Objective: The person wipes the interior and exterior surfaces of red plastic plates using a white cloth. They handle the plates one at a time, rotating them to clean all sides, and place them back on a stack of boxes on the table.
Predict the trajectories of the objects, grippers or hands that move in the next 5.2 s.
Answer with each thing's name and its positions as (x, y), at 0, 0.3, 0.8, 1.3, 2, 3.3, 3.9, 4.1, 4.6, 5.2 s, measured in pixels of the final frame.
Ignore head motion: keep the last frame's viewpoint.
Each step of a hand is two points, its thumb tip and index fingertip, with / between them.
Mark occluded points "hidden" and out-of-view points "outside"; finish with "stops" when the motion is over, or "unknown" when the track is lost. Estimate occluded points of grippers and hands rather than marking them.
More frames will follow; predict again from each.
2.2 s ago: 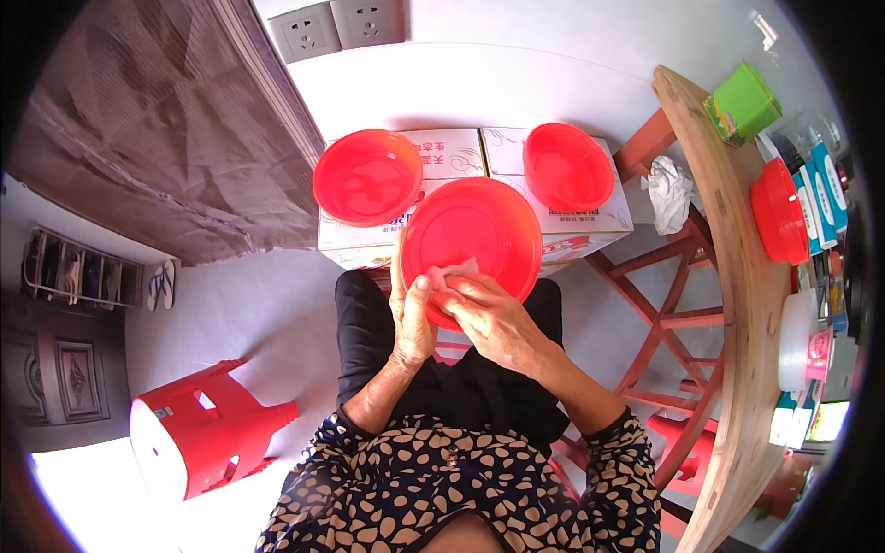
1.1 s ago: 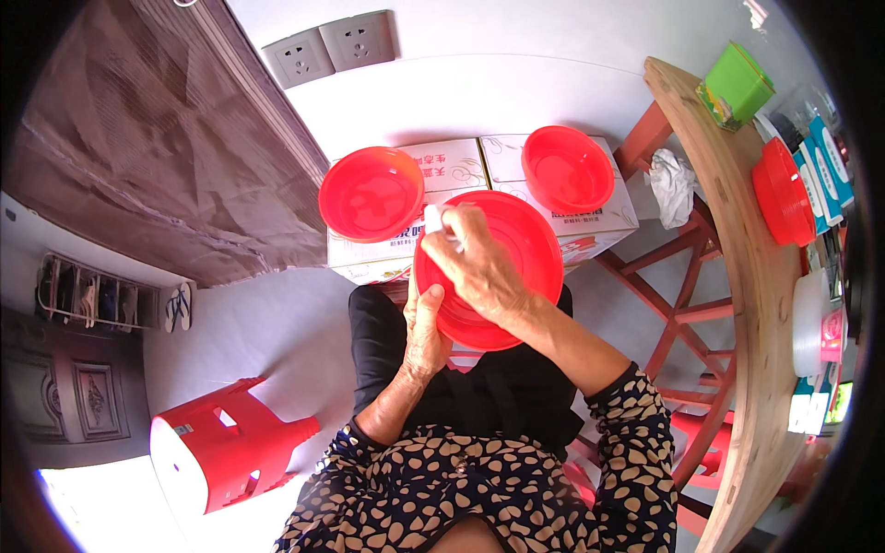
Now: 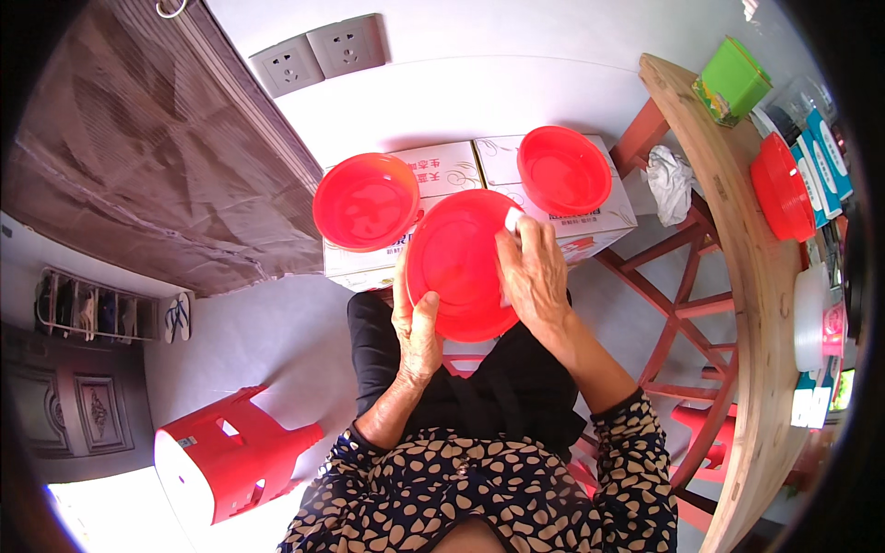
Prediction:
red plastic bowl: (473, 264) (483, 271) (475, 269) (481, 267) (471, 268) (499, 260) (479, 273) (487, 283) (492, 306) (488, 272)
white cloth: (513, 225) (512, 216) (430, 296) (451, 232) (430, 251) (517, 309) (488, 247) (497, 223) (497, 244) (443, 324)
left hand: (432, 290)/(410, 248) (443, 293)/(430, 252) (389, 289)/(424, 262) (402, 290)/(429, 260) (414, 293)/(420, 264) (500, 346)/(499, 329) (499, 317)/(494, 286) (500, 318)/(496, 291) (495, 349)/(497, 325) (486, 347)/(477, 317)
right hand: (511, 249)/(510, 238) (502, 238)/(500, 223) (441, 316)/(427, 296) (460, 255)/(451, 218) (444, 290)/(434, 264) (526, 316)/(526, 313) (490, 262)/(495, 246) (497, 241)/(498, 224) (509, 268)/(501, 248) (456, 345)/(446, 317)

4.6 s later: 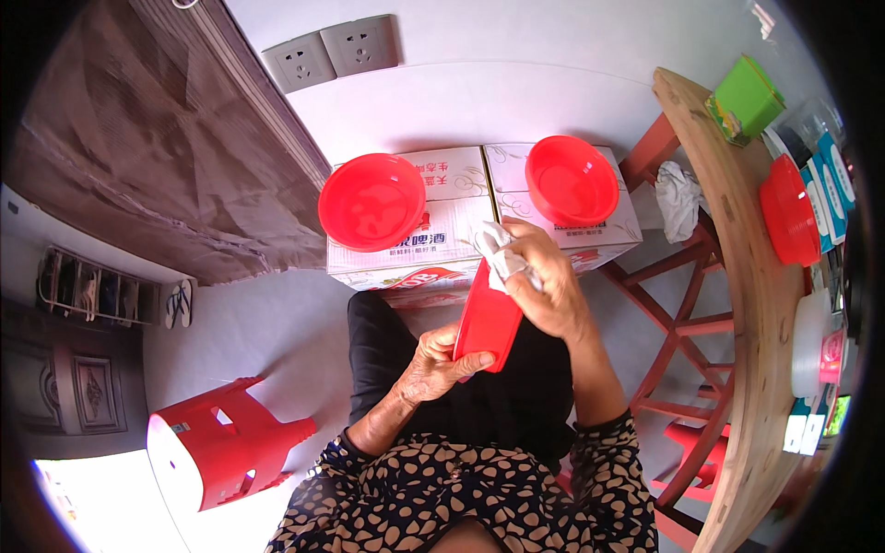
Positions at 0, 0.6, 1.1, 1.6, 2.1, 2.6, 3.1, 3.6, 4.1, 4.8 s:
red plastic bowl: (489, 315) (488, 280) (471, 317) (457, 311) (470, 320) (471, 325) (480, 359) (475, 348) (474, 307) (473, 346)
white cloth: (498, 253) (439, 331) (480, 259) (454, 296) (482, 259) (489, 262) (468, 306) (483, 293) (448, 341) (487, 285)
left hand: (490, 357)/(494, 334) (482, 355)/(475, 324) (491, 359)/(477, 316) (486, 362)/(468, 316) (486, 369)/(475, 325) (484, 379)/(477, 340) (484, 383)/(483, 341) (491, 382)/(480, 351) (480, 374)/(468, 343) (478, 396)/(471, 356)
right hand: (509, 278)/(502, 258) (451, 352)/(442, 324) (482, 273)/(481, 256) (459, 319)/(458, 293) (481, 277)/(481, 262) (489, 283)/(482, 262) (474, 322)/(462, 302) (488, 304)/(487, 277) (453, 354)/(450, 328) (487, 297)/(485, 287)

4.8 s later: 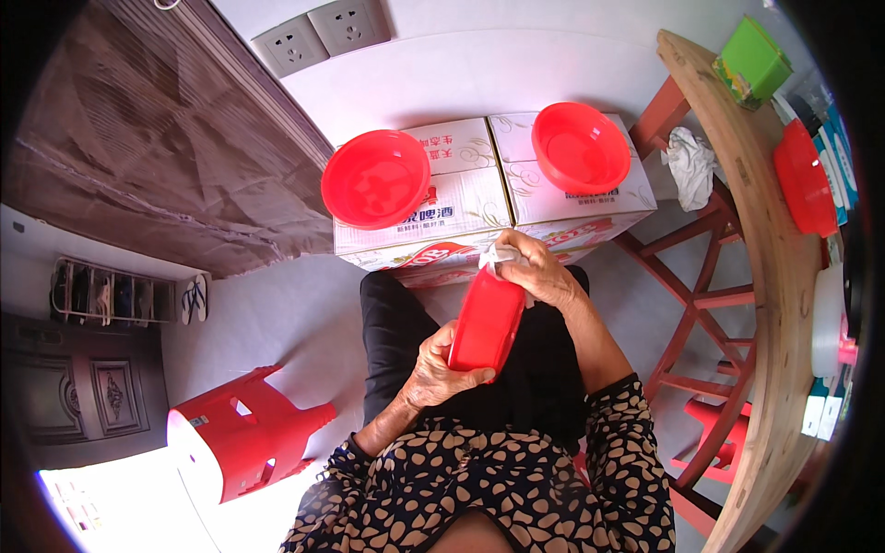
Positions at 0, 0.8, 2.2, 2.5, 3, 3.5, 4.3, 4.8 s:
red plastic bowl: (487, 321) (473, 315) (466, 288) (475, 297) (476, 270) (485, 310) (493, 309) (490, 281)
white cloth: (499, 257) (483, 267) (526, 280) (507, 250) (445, 330) (493, 264) (519, 251) (539, 255)
left hand: (493, 373)/(484, 331) (497, 358)/(486, 328) (478, 339)/(460, 291) (490, 344)/(473, 297) (423, 292)/(455, 292) (454, 306)/(477, 319) (443, 309)/(472, 300) (443, 281)/(471, 264)
right hand: (500, 269)/(497, 259) (485, 280)/(486, 256) (523, 279)/(518, 261) (496, 271)/(508, 234) (451, 348)/(443, 315) (494, 267)/(492, 257) (519, 252)/(508, 239) (533, 265)/(547, 235)

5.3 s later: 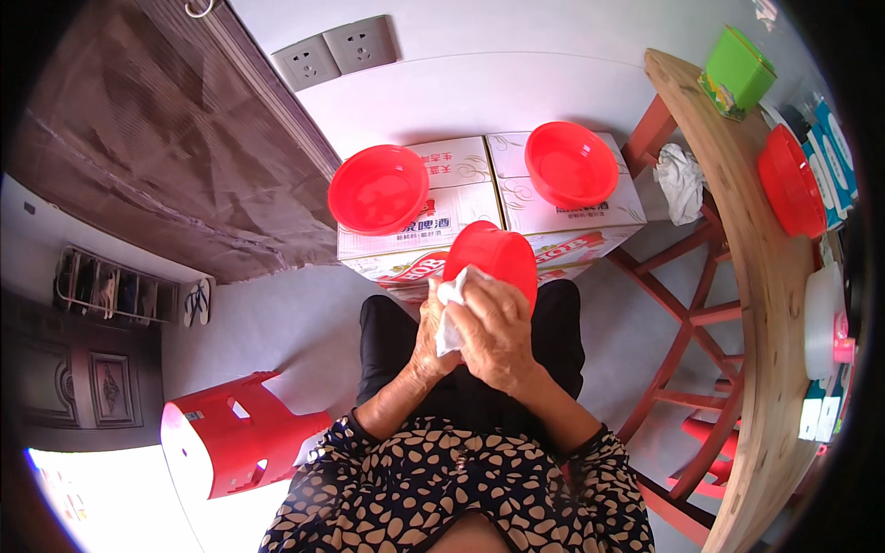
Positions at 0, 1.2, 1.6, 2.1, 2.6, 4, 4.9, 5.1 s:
red plastic bowl: (489, 268) (486, 260) (427, 231) (379, 182) (379, 205) hidden hidden hidden
red plastic bowl: (571, 165) (571, 165) (571, 165) (571, 165) (571, 165) (760, 234) (796, 420) (789, 428)
white cloth: (451, 310) (563, 275) (510, 234) (445, 191) (521, 270) (749, 355) (757, 489) (758, 492)
left hand: (429, 281)/(469, 285) (494, 331)/(498, 309) (373, 245)/(350, 229) (329, 189)/(324, 175) (339, 207)/(316, 185) (690, 168)/(707, 146) (797, 367)/(791, 355) (788, 370)/(781, 356)
right hand: (460, 328)/(454, 303) (543, 266)/(548, 255) (485, 233)/(492, 228) (431, 185)/(435, 193) (519, 258)/(514, 256) (738, 315)/(746, 333) (764, 475)/(754, 497) (762, 481)/(752, 499)

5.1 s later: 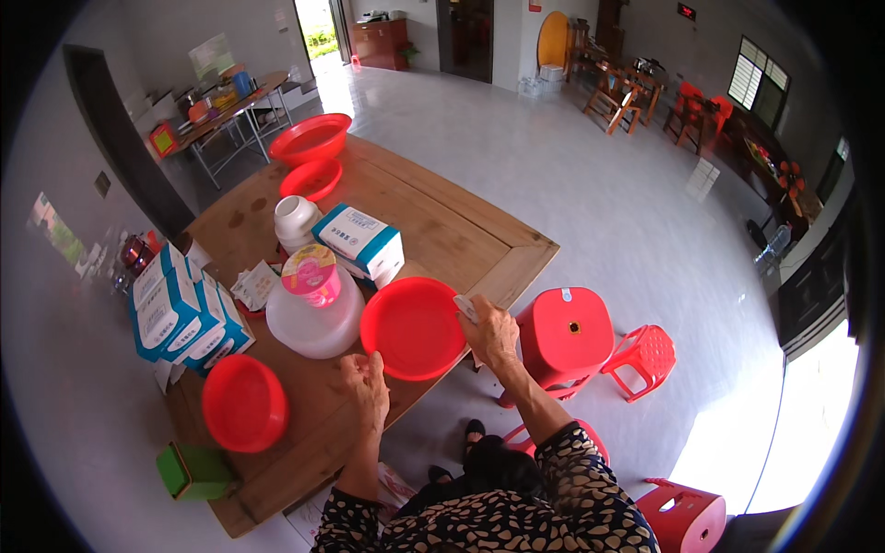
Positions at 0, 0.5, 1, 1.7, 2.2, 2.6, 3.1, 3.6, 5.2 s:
red plastic bowl: (415, 328) (409, 317) (409, 297) (417, 299) (421, 313) (423, 337) (400, 388) (363, 391) outside
white cloth: (466, 308) (458, 308) (455, 285) (460, 284) (464, 291) (472, 306) (466, 358) (381, 375) outside
left hand: (376, 354)/(368, 362) (354, 339)/(348, 350) (359, 327)/(350, 339) (374, 342)/(369, 350) (384, 358)/(377, 365) (400, 380)/(384, 374) (389, 425)/(354, 403) (360, 428)/(321, 410) outside
right hand: (459, 316)/(472, 307) (449, 310)/(459, 304) (449, 283)/(456, 288) (458, 286)/(460, 283) (457, 296)/(462, 290) (464, 314)/(465, 311) (454, 361)/(454, 353) (398, 380)/(371, 361) outside

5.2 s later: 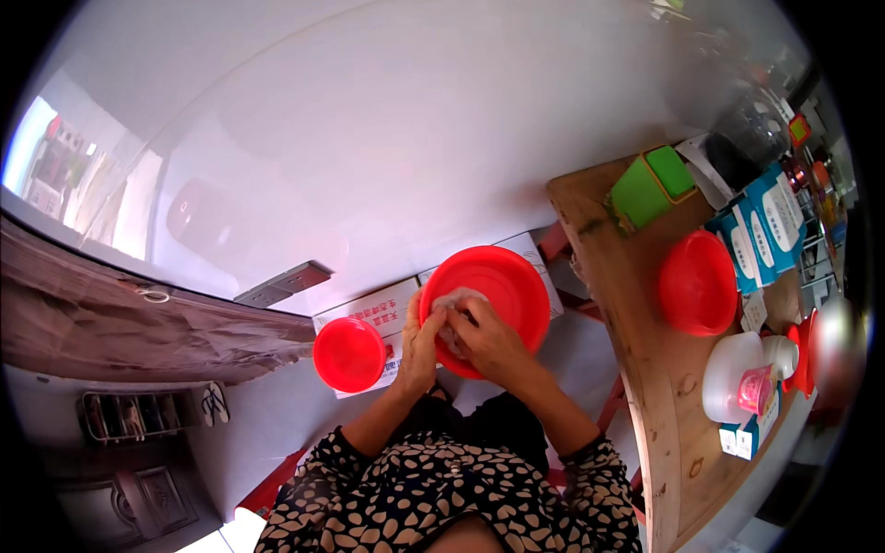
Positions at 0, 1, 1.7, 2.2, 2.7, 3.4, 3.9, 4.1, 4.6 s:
red plastic bowl: (484, 311) (423, 315) (419, 327) (402, 349) (426, 347) (435, 355) (434, 341) (436, 329) (440, 326)
white cloth: (458, 312) (402, 301) (420, 331) (404, 352) (428, 350) (436, 358) (437, 347) (440, 335) (443, 333)
red plastic stool: hidden hidden hidden hidden hidden hidden (438, 411) (428, 410) (418, 433)
left hand: (438, 310)/(435, 286) (387, 331)/(373, 310) (381, 329)/(376, 306) (369, 351)/(363, 329) (393, 344)/(387, 323) (402, 350)/(398, 330) (407, 352)/(397, 330) (414, 345)/(400, 327) (408, 335)/(406, 318)
right hand: (461, 337)/(452, 310) (409, 311)/(402, 295) (428, 421)/(431, 422) (420, 404)/(423, 401) (417, 386)/(420, 383) (416, 385)/(420, 382) (426, 403)/(428, 399) (437, 416)/(436, 411) (476, 412)/(475, 406)

